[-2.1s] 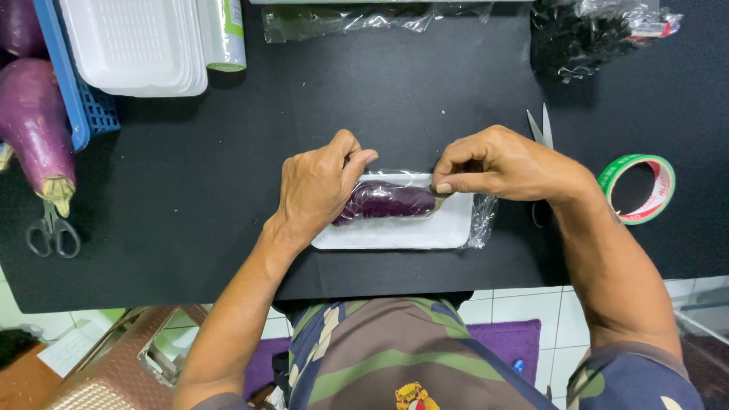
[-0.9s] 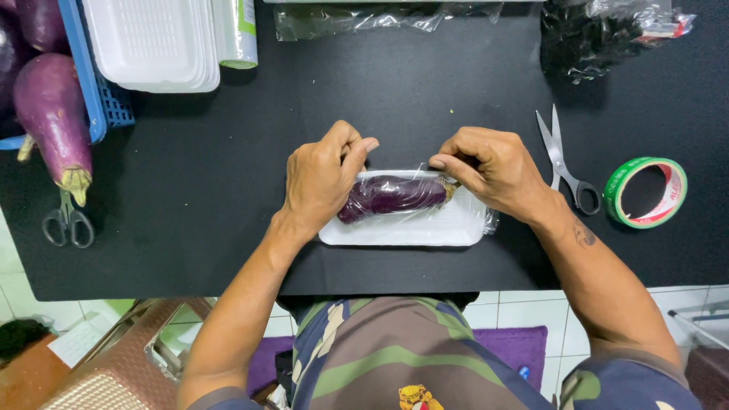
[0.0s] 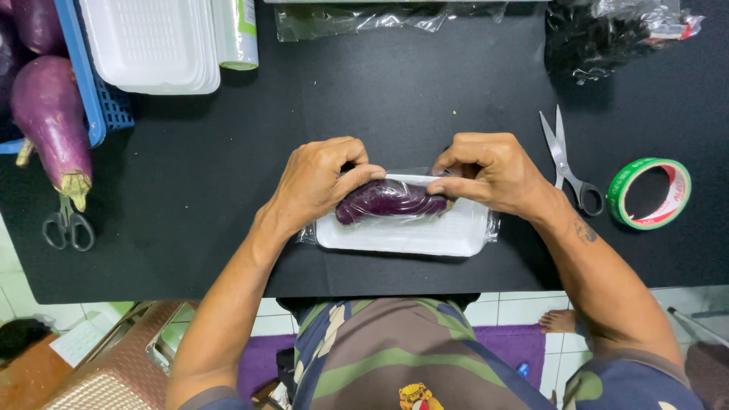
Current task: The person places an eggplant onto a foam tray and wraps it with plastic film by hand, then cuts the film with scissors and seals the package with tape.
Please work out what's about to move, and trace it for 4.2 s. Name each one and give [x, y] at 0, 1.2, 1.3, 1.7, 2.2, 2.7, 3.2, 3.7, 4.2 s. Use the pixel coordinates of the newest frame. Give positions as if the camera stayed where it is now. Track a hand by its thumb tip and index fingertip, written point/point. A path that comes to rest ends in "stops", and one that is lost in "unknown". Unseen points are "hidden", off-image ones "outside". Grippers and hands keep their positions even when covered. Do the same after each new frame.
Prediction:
white foam tray: [402, 219] [402, 219] [402, 219] [402, 221] [416, 146] [411, 190] stops
small purple eggplant: [393, 202] [393, 202] [393, 202] [396, 201] [416, 163] [416, 223] [416, 222] stops
clear plastic film sheet: [403, 198] [404, 196] [404, 195] [405, 199] [415, 159] [413, 205] stops
left hand: [383, 169]/[360, 177] [382, 164]/[359, 175] [383, 163]/[360, 174] [384, 161]/[357, 173] [406, 142]/[369, 147] [398, 216]/[368, 216] [406, 228]/[388, 196] stops
right hand: [427, 182]/[436, 176] [432, 164]/[441, 174] [433, 160]/[444, 170] [433, 164]/[442, 172] [460, 140]/[471, 137] [458, 212]/[466, 212] [458, 204]/[466, 209] [452, 188]/[465, 194] [443, 183]/[459, 189]

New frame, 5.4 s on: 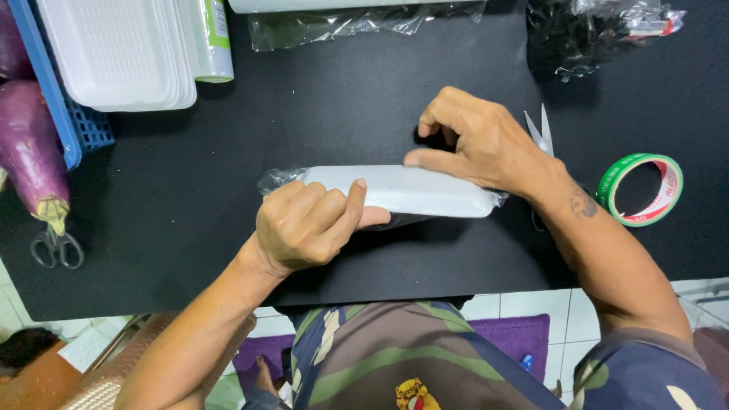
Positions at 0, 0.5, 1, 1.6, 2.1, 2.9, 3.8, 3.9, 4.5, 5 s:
white foam tray: [396, 190] [382, 192] [380, 192] [376, 190] [379, 194] [375, 197] [375, 203] [373, 203] [377, 205] [385, 217]
clear plastic film sheet: [399, 205] [386, 209] [378, 214] [375, 213] [384, 214] [381, 220] [380, 223] [379, 223] [383, 217] [385, 226]
left hand: [389, 208]/[361, 186] [388, 223]/[357, 192] [359, 219]/[328, 247] [363, 236]/[343, 234] [372, 228]/[351, 234] [379, 229]/[364, 231] [380, 233]/[358, 238] [379, 234]/[355, 234] [387, 227]/[374, 223] [374, 241]/[373, 233]
right hand: [410, 156]/[425, 134] [422, 213]/[408, 202] [429, 193]/[414, 188] [429, 183]/[401, 181] [430, 189]/[399, 187] [388, 235]/[397, 217] [388, 232]/[398, 222] [387, 231]/[397, 219] [398, 220]/[409, 210] [393, 225]/[400, 227]

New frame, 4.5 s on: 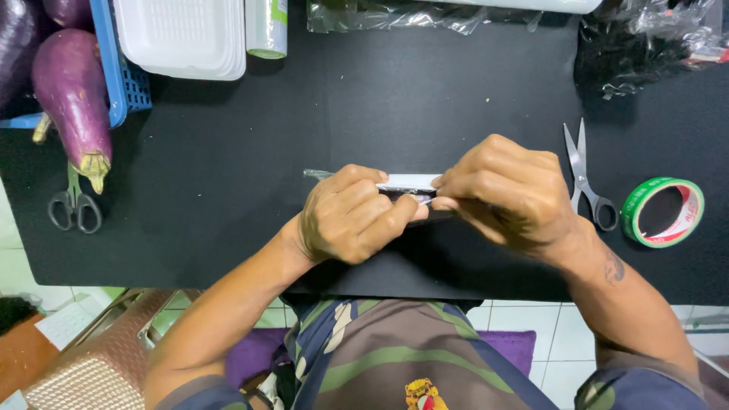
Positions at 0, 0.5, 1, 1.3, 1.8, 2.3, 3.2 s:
white foam tray: [415, 184] [417, 199] [433, 193] [428, 195] [423, 194] stops
clear plastic film sheet: [419, 197] [416, 208] [424, 211] [421, 211] [419, 207] [409, 210] [382, 212]
left hand: [422, 207]/[407, 203] [405, 221]/[402, 214] [408, 235]/[417, 224] [407, 235]/[412, 225] [412, 208]/[396, 232] [374, 219]/[372, 236] [368, 207]/[371, 218]
right hand: [436, 200]/[446, 192] [426, 206]/[431, 211] [431, 229]/[436, 227] [434, 217]/[436, 222] [424, 212]/[443, 188] [429, 207]/[444, 183] [382, 228]/[379, 203]

